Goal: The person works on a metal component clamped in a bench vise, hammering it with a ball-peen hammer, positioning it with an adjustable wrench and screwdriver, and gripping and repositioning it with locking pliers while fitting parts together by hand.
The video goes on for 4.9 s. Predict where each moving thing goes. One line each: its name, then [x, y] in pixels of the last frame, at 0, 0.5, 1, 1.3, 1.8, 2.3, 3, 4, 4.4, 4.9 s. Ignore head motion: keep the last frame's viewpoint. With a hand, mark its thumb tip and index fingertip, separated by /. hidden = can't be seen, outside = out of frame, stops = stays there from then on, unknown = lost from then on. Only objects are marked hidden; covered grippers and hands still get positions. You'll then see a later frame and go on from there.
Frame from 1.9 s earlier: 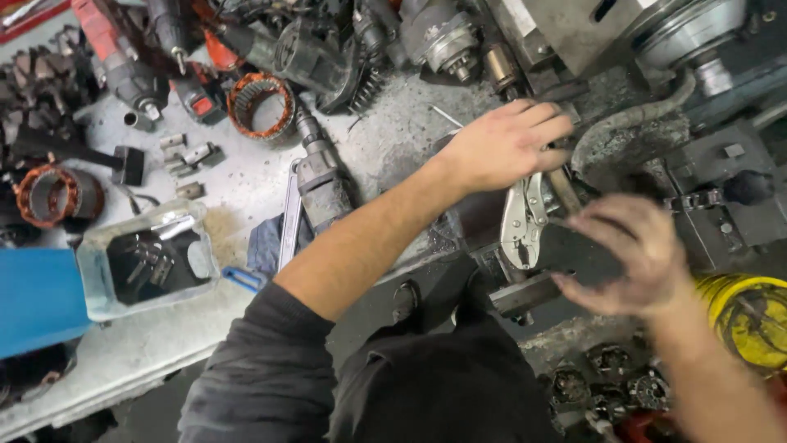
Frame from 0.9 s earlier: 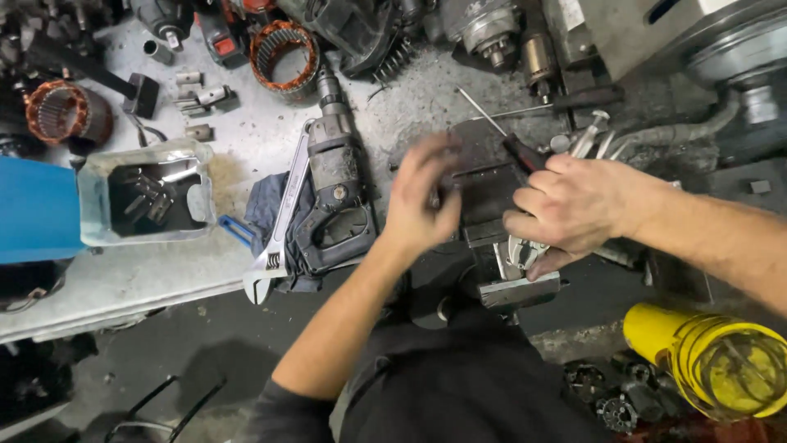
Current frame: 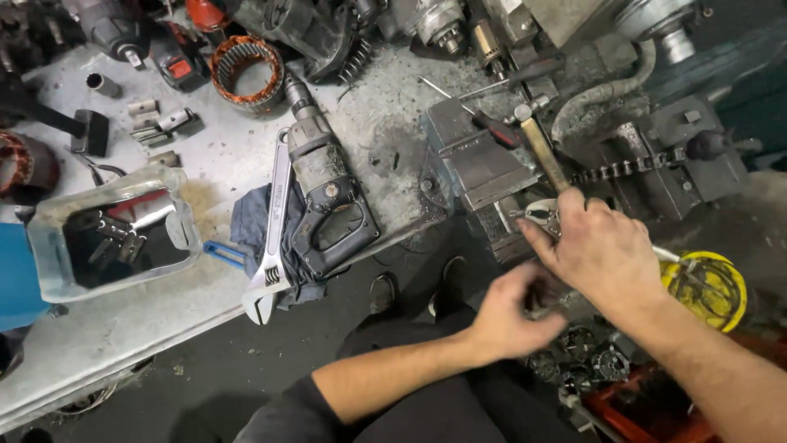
silver locking pliers: [578, 234] [572, 254] [554, 279] [553, 291] [500, 256] [526, 186] [599, 225] [700, 214] [716, 170] [693, 189]
left hand: [558, 316]/[552, 288] [615, 379]/[657, 345] [534, 292]/[589, 331] [532, 296]/[567, 352] [494, 247]/[460, 295] [537, 168]/[493, 139] [699, 210]/[710, 188] [739, 239]/outside [782, 203]/[739, 174] [750, 216]/[723, 178]
right hand: [524, 231]/[575, 220] [527, 215]/[578, 226] [579, 200]/[590, 214] [540, 252]/[533, 220] [544, 240]/[549, 225] [539, 246]/[554, 234] [531, 241]/[544, 233] [570, 201]/[578, 193] [686, 221]/[680, 198] [780, 240]/[745, 202]

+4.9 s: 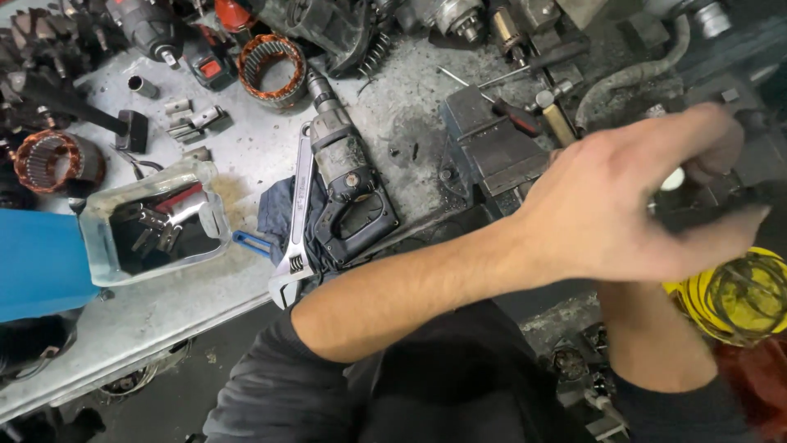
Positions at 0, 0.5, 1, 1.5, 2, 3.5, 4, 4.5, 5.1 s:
silver locking pliers: [670, 187] [660, 178] [648, 168] [636, 158] [624, 134] [687, 168] [691, 162] [715, 207] [745, 214]
left hand: [732, 211]/[699, 174] [673, 207]/[714, 179] [642, 207]/[658, 185] [700, 223]/[671, 195] [670, 130]/[618, 161] [729, 193]/[708, 132] [716, 208]/[720, 161] [715, 258]/[719, 230] [768, 284]/[783, 203]
right hand: [765, 235]/[723, 197] [684, 230]/[676, 209] [648, 198]/[639, 200] [678, 221]/[664, 202] [616, 223]/[637, 205] [549, 206]/[528, 189] [599, 234]/[559, 223] [703, 265]/[696, 245] [680, 242]/[690, 206]

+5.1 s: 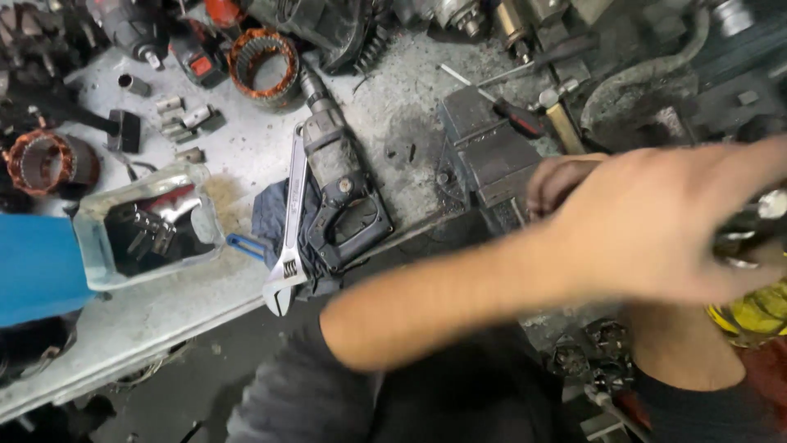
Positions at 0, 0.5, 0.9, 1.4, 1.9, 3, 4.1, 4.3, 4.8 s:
silver locking pliers: [750, 224] [694, 254] [649, 210] [595, 130] [481, 182] [460, 319] [453, 329] [459, 343] [452, 338]
small metal pin: hidden hidden hidden hidden hidden [503, 354] [497, 319] [498, 336] [487, 319]
left hand: [769, 301]/outside [705, 261]/[783, 213] [687, 248]/[721, 214] [639, 134]/[594, 131] [465, 106]/[428, 130] [447, 312]/[448, 268] [459, 331]/[451, 318] [445, 360]/[438, 344] [461, 362]/[459, 351]
right hand: [682, 250]/[696, 213] [547, 263]/[554, 241] [549, 254]/[557, 226] [556, 206]/[547, 182] [529, 266]/[531, 277] [514, 380]/[526, 353] [521, 325]/[519, 323] [519, 329]/[514, 322] [483, 339]/[491, 335]

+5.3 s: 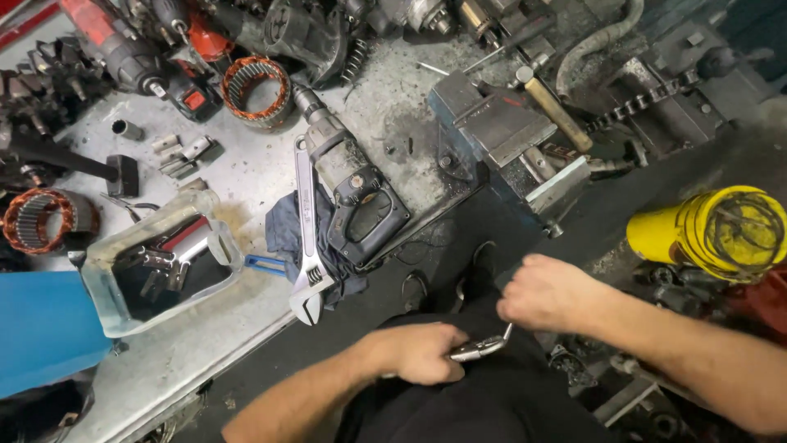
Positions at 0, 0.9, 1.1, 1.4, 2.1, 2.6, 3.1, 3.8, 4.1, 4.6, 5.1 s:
silver locking pliers: [465, 352] [422, 304] [433, 223] [461, 94] [467, 58] outside stops
small metal pin: [508, 331] [617, 255] [639, 240] [616, 235] [639, 149] [613, 135] [613, 136] [615, 137] [607, 138] [601, 135] [598, 140]
left hand: [454, 371]/[449, 363] [419, 343]/[426, 333] [440, 211]/[433, 216] [449, 111]/[420, 105] [446, 81]/[417, 81] [519, 62]/[506, 52] [636, 133]/[635, 105] [619, 138]/[620, 119] [610, 139]/[615, 120] [597, 128]/[602, 106] [613, 141]/[603, 123]
right hand: [516, 310]/[527, 311] [528, 290]/[536, 287] [598, 246]/[617, 258] [631, 236]/[619, 246] [646, 154]/[653, 125] [622, 142]/[622, 122] [615, 148]/[615, 120] [619, 149]/[615, 120] [609, 147]/[610, 128] [603, 146]/[612, 123] [599, 154]/[600, 133]

